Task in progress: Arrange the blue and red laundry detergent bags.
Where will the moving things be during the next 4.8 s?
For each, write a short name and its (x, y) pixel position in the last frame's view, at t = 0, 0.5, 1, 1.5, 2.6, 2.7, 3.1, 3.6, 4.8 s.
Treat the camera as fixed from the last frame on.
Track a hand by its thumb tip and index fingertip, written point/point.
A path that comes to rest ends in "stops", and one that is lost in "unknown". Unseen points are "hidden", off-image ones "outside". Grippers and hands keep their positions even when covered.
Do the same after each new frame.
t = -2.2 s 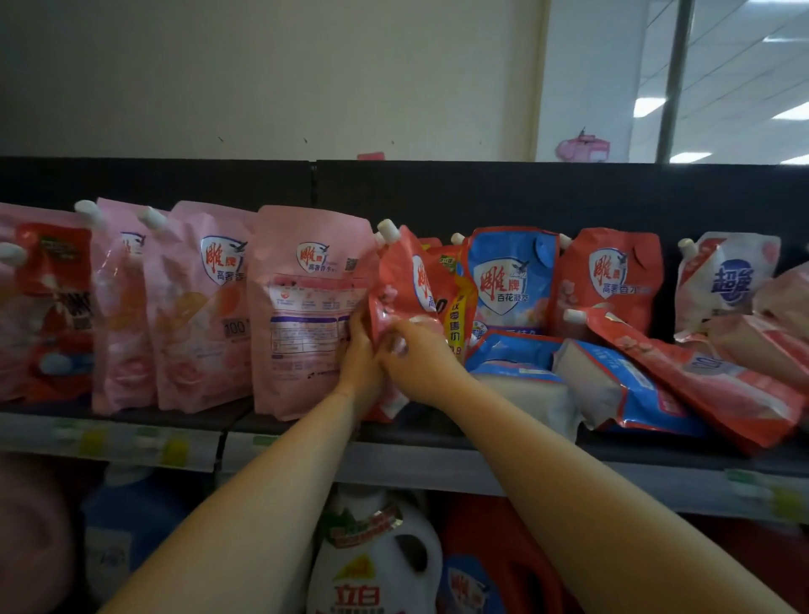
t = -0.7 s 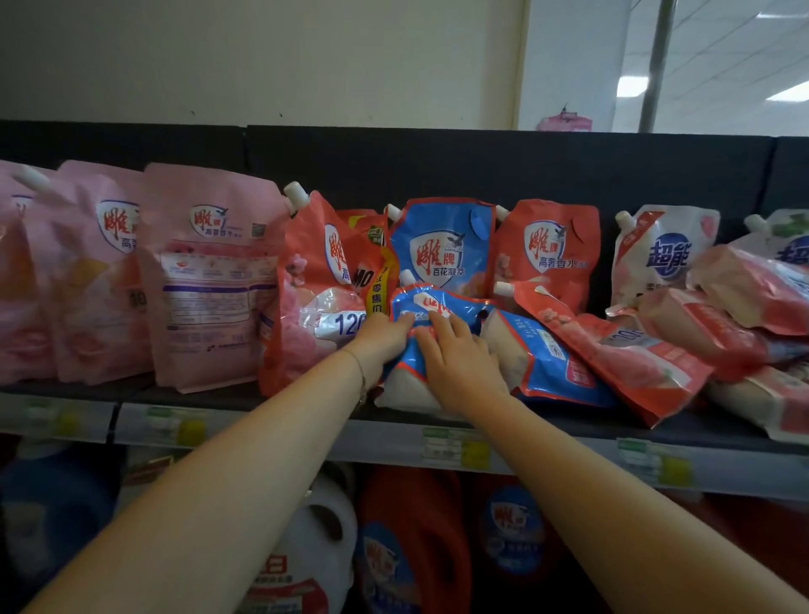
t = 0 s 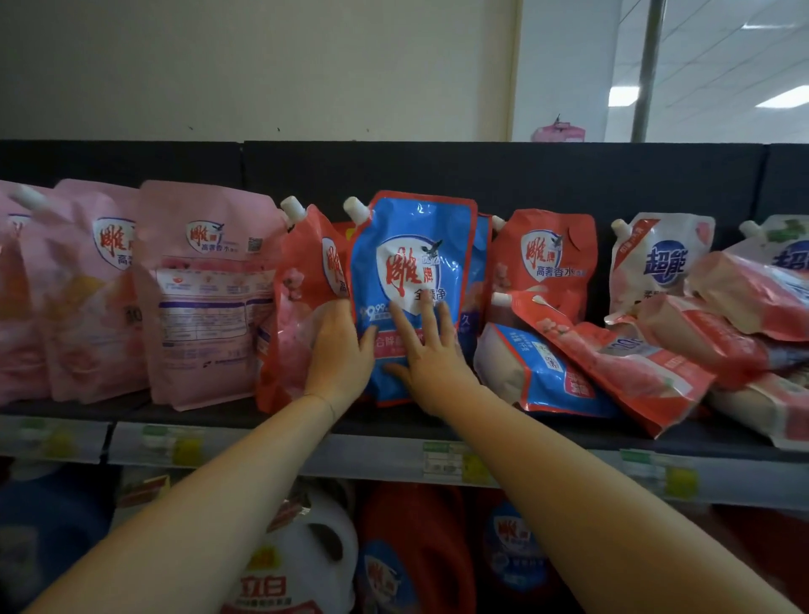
blue detergent pouch with red trim: (537, 372) (537, 372) (565, 371) (542, 373) (498, 311) (496, 308) (501, 306) (506, 326) (506, 326)
red detergent pouch: (613, 361) (613, 361) (623, 346) (620, 307) (569, 309) (560, 311) (554, 311) (568, 304) (568, 304)
red detergent pouch: (702, 339) (702, 339) (702, 339) (702, 339) (702, 339) (702, 339) (702, 339) (704, 331) (739, 329)
left hand: (370, 325)/(360, 318) (498, 357)/(487, 347) (599, 401)/(554, 345) (605, 391)/(573, 359) (474, 302)/(473, 309) (484, 308)/(486, 308) (489, 316)/(473, 301) (666, 340)/(672, 337) (784, 339)/(765, 283)
right hand: (383, 363)/(393, 299) (510, 319)/(509, 319) (569, 344)/(568, 340) (642, 294)/(620, 302) (592, 298)/(578, 297) (561, 304)/(565, 294) (537, 334)/(559, 315) (686, 336)/(679, 340) outside

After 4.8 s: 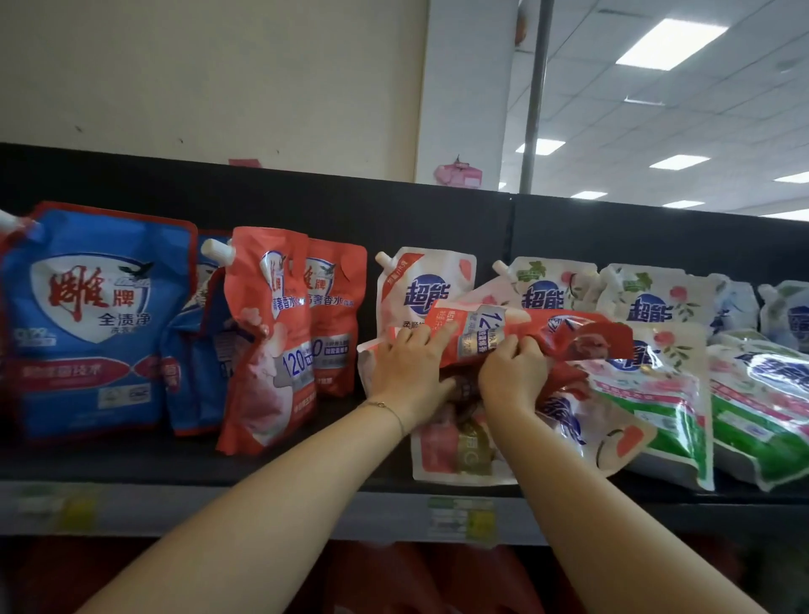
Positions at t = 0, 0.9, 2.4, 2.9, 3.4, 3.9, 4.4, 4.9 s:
red detergent pouch: (474, 361) (379, 329) (314, 336) stops
red detergent pouch: (537, 335) (537, 335) (474, 355) (423, 303) (386, 294) (383, 294) (403, 309) (385, 304)
white and pink detergent pouch: (373, 365) (373, 365) (373, 365) (373, 365) (411, 385) (414, 378) (431, 355) (446, 318)
left hand: (460, 372)/(452, 318) (346, 389)/(338, 347) (473, 338)/(468, 344) (378, 294)/(391, 312) (341, 292)/(356, 298) (341, 291)/(353, 292) (360, 293)/(370, 292) (351, 305)/(355, 304)
right hand: (516, 336)/(498, 347) (357, 352)/(355, 362) (517, 336)/(512, 341) (462, 362)/(466, 368) (443, 389)/(455, 400) (436, 391)/(454, 394) (438, 335)/(432, 340) (429, 300)/(426, 306)

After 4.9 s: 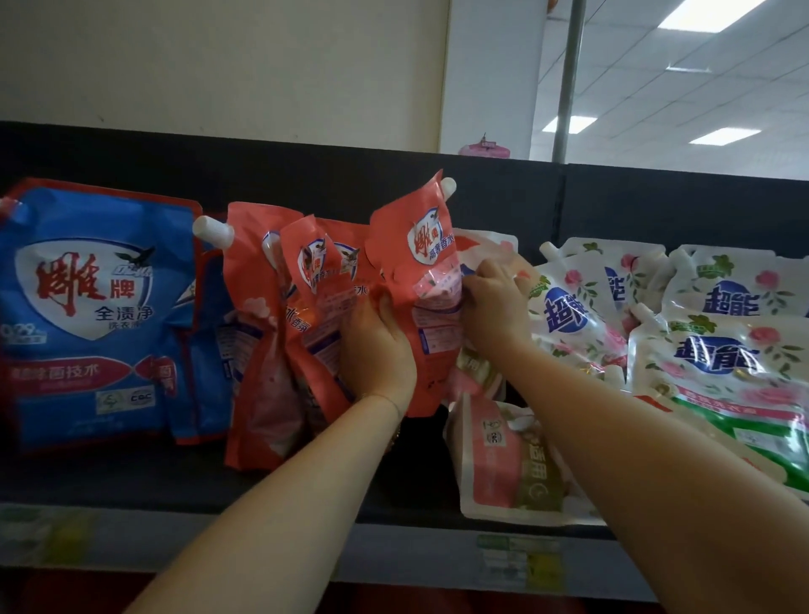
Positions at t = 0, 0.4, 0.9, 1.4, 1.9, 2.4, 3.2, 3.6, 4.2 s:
red detergent pouch: (420, 294) (445, 308) (420, 326) (435, 336) stops
white and pink detergent pouch: (487, 310) (491, 322) (468, 312) (470, 328) stops
white and pink detergent pouch: (537, 462) (537, 462) (537, 462) (537, 462) (601, 473) (587, 400) (494, 357) (514, 342) (547, 361)
left hand: (378, 295)/(382, 294) (446, 319)/(424, 287) (409, 308)/(397, 308) (428, 318)/(412, 319) (674, 502)/(626, 442) (598, 346)/(590, 389) (446, 381)/(438, 360) (584, 430)/(591, 430) (667, 395)/(631, 384)
right hand: (467, 289)/(463, 296) (437, 301)/(445, 303) (463, 308)/(442, 299) (506, 344)/(504, 350) (650, 407)/(677, 432) (656, 393)/(681, 431) (458, 458)/(508, 359) (548, 461)/(527, 435) (770, 393)/(791, 366)

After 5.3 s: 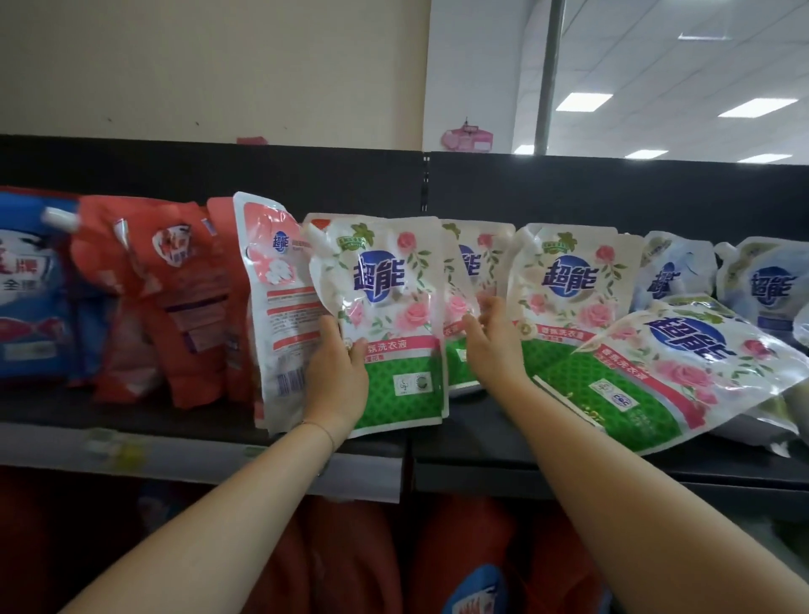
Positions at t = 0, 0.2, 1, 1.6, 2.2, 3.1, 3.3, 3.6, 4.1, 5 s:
white and green rose-print pouch: (461, 317) (460, 313) (476, 318) (487, 323) (499, 325) stops
white and green rose-print pouch: (670, 377) (670, 377) (670, 377) (670, 377) (679, 372) (562, 321) (520, 319) (514, 315) (494, 316) (494, 316)
left hand: (361, 335)/(346, 330) (360, 337)/(339, 335) (380, 343)/(374, 325) (409, 378)/(378, 345) (565, 427)/(554, 396) (605, 406)/(556, 345) (531, 391)/(507, 331) (527, 383)/(535, 359) (610, 400)/(583, 366) (606, 388)/(598, 388)
right hand: (464, 312)/(474, 299) (440, 335)/(478, 332) (474, 355)/(468, 350) (426, 381)/(435, 381) (581, 381)/(590, 403) (585, 374)/(578, 350) (528, 366)/(546, 309) (562, 376)/(539, 372) (618, 333)/(620, 313) (659, 309)/(665, 288)

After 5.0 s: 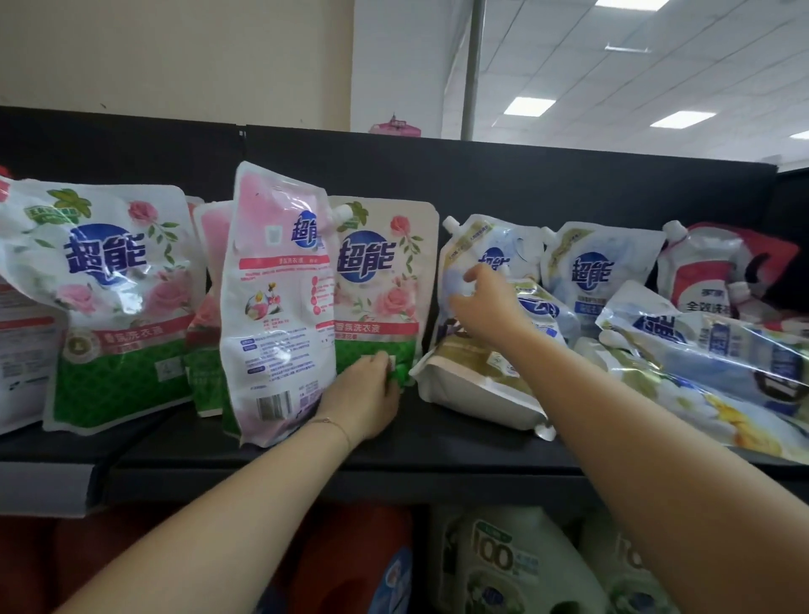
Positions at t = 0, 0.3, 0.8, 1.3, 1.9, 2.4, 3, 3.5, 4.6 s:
white, blue and gold detergent pouch: (496, 361) (511, 351) (514, 339) (454, 311) (453, 308) (433, 315) stops
white, blue and gold detergent pouch: (702, 408) (702, 408) (702, 408) (702, 408) (708, 411) (666, 397) (662, 388) (612, 356) (561, 317)
white, blue and gold detergent pouch: (708, 348) (708, 348) (708, 348) (708, 348) (708, 348) (708, 348) (708, 348) (708, 348) (689, 379)
left hand: (398, 376)/(392, 377) (435, 322)/(428, 332) (482, 309)/(488, 338) (412, 316)/(418, 323) (473, 352)/(461, 322) (737, 436)/(674, 372) (693, 372)/(645, 380) (583, 313)/(565, 351) (641, 395)/(610, 376)
right hand: (453, 292)/(468, 272) (456, 335)/(464, 316) (441, 396)/(454, 341) (419, 405)/(408, 343) (546, 369)/(540, 359) (733, 379)/(717, 355) (727, 364)/(703, 341) (739, 302)/(727, 313) (664, 383)/(656, 360)

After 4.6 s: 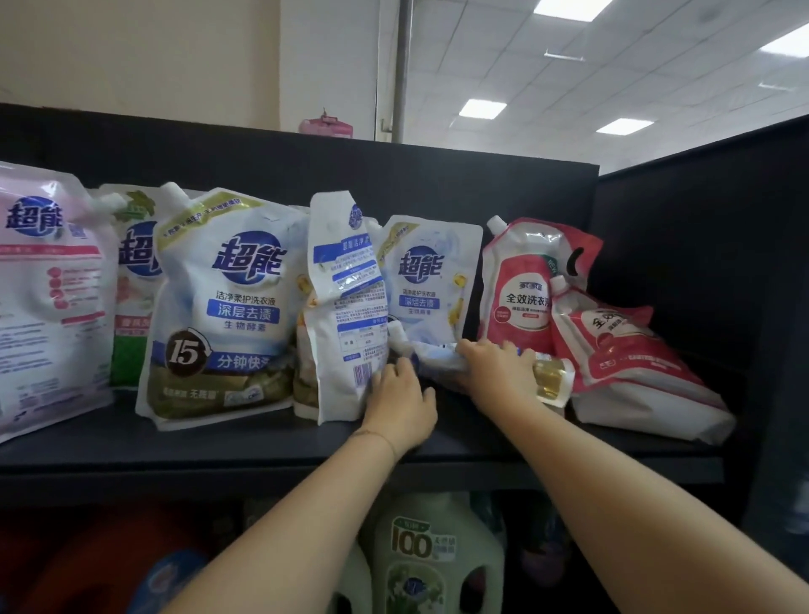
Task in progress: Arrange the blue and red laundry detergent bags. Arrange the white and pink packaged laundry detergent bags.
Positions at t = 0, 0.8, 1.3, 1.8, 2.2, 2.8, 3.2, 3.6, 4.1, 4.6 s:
white, blue and gold detergent pouch: (487, 367) (431, 319) (429, 314) (429, 314) (429, 314) (429, 314) (429, 314) (429, 314) (429, 314) hidden
white pouch with bright pink label: (632, 367) (632, 367) (638, 372) (601, 369) (599, 361) (567, 317) (574, 317) (573, 311) (573, 311) hidden
left hand: (428, 384)/(409, 366) (459, 406)/(425, 345) (544, 378)/(542, 373) (601, 311)/(569, 342) (612, 315)/(589, 332) (595, 310)/(546, 282) (562, 330)/(530, 298) (530, 360)/(522, 338) (263, 451)/(254, 412) outside
right hand: (459, 372)/(458, 350) (430, 342)/(442, 316) (556, 305)/(554, 291) (591, 323)/(613, 308) (604, 325)/(623, 306) (570, 330)/(591, 290) (576, 335)/(584, 319) (533, 373)/(532, 365) (286, 437)/(299, 427) outside

